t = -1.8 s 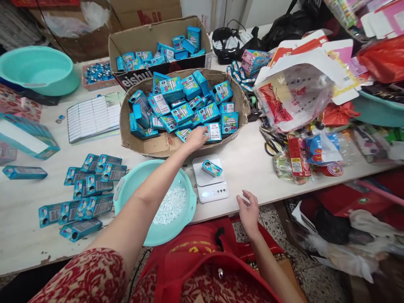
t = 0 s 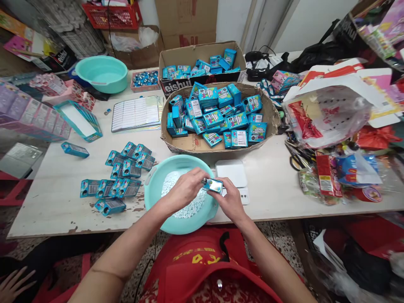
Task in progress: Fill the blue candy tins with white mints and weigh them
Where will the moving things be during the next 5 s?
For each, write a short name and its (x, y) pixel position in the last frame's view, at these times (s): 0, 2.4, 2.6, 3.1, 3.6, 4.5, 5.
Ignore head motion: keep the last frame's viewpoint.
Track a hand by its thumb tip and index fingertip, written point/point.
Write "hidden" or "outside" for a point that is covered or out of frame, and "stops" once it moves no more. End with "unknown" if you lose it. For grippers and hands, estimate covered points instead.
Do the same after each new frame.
blue candy tin: (213, 185) (141, 178) (140, 178) (123, 176) (92, 183) hidden hidden
bunch of blue candy tins: (119, 178) (119, 178) (119, 185) (105, 184) (77, 189) (67, 187) (67, 187)
teal basin of white mints: (181, 194) (181, 194) (181, 194) (181, 194) (181, 194) (185, 193) (107, 277)
left hand: (204, 183)/(212, 183) (137, 193)/(110, 212) (138, 193)/(107, 210) (125, 194)/(90, 208) (97, 198)/(72, 204) (167, 217)/(168, 208) outside
right hand: (209, 190)/(212, 181) (134, 169)/(133, 152) (147, 181)/(134, 157) (129, 179)/(110, 161) (100, 185)/(85, 164) (219, 195)/(229, 182) (137, 260)/(141, 247)

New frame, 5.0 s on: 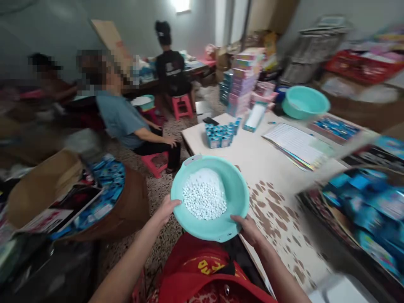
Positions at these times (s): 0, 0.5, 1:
teal basin of white mints: (210, 198) (136, 174) (89, 145)
left hand: (180, 202)/(182, 195) (95, 195)/(93, 196) (99, 180)/(100, 184)
right hand: (228, 216)/(229, 211) (149, 177)/(151, 174) (111, 147)/(111, 145)

